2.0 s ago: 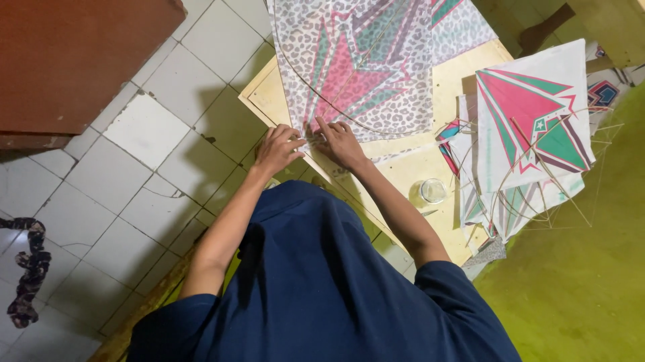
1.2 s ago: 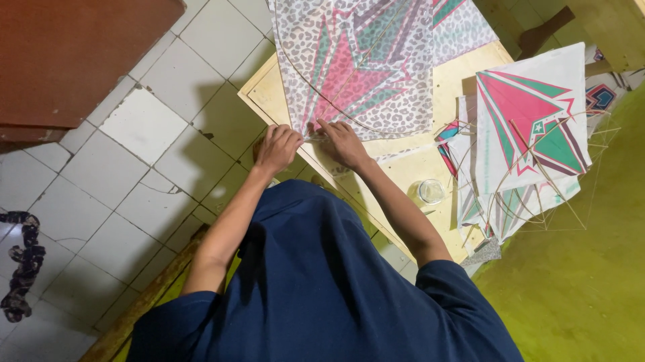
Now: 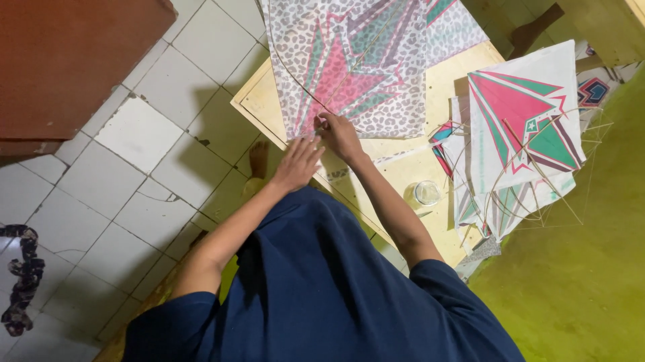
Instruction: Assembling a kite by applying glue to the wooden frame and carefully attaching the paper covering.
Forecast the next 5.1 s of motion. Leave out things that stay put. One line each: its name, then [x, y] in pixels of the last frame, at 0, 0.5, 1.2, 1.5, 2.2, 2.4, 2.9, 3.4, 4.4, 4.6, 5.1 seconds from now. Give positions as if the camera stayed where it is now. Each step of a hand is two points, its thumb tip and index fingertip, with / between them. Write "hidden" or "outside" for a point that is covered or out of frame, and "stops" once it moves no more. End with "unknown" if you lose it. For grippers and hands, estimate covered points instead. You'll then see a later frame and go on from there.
leopard-print paper kite with bamboo frame: [350, 60] [353, 68] [354, 73] [353, 75] [349, 76] [349, 76] [349, 74] [349, 73] [351, 75] stops
left hand: [321, 161]/[323, 144] [310, 160]/[301, 131] [340, 174]/[338, 143] [334, 162]/[326, 133] [348, 164]/[346, 159] [350, 162]/[344, 158] [349, 160]/[343, 156] [351, 153]/[345, 146] [337, 186]/[350, 165] [339, 184]/[347, 157] [332, 172]/[331, 143]
right hand: [319, 133]/[317, 116] [349, 144]/[356, 129] [361, 150]/[364, 137] [388, 164]/[397, 152] [359, 175]/[365, 162] [361, 173]/[365, 163] [366, 167]/[375, 157] [366, 168]/[380, 161] [345, 174]/[360, 161] [343, 174]/[360, 157] [343, 176]/[354, 153]

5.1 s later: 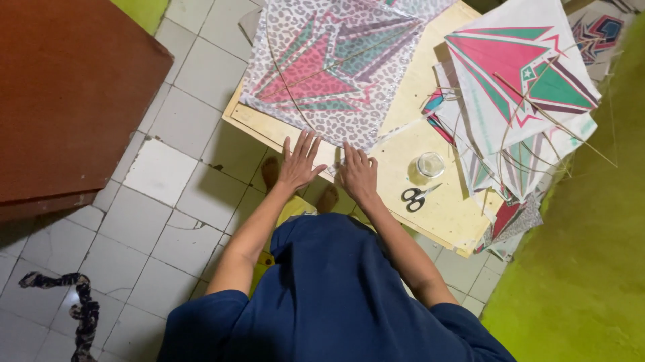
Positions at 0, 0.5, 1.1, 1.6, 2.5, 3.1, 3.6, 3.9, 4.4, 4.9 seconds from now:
leopard-print paper kite with bamboo frame: [329, 66] [330, 62] [326, 59] [323, 61] [328, 60] [329, 55] [341, 66] [344, 63] [344, 66] [343, 76]
left hand: [329, 164]/[322, 136] [300, 146]/[297, 121] [272, 137]/[262, 106] [286, 146]/[284, 116] [280, 133]/[281, 113] [270, 119]/[261, 92] [264, 98]/[265, 69] [260, 97]/[255, 59] [308, 114]/[306, 88] [282, 94]/[278, 69]
right hand: [341, 166]/[345, 140] [338, 166]/[349, 141] [338, 164]/[355, 141] [343, 164]/[357, 140] [360, 178]/[362, 147] [359, 169]/[368, 143] [323, 170]/[329, 141] [315, 163]/[332, 147] [344, 185]/[347, 173] [335, 178]/[353, 159]

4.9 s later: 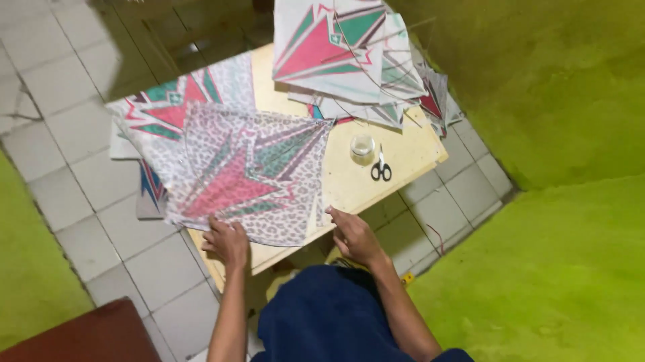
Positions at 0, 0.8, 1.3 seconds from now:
left hand: [235, 229]/[213, 220] [266, 240]/[248, 250] [263, 249]/[264, 254]
right hand: [335, 230]/[329, 209] [356, 195]/[346, 180] [347, 198]/[348, 192]

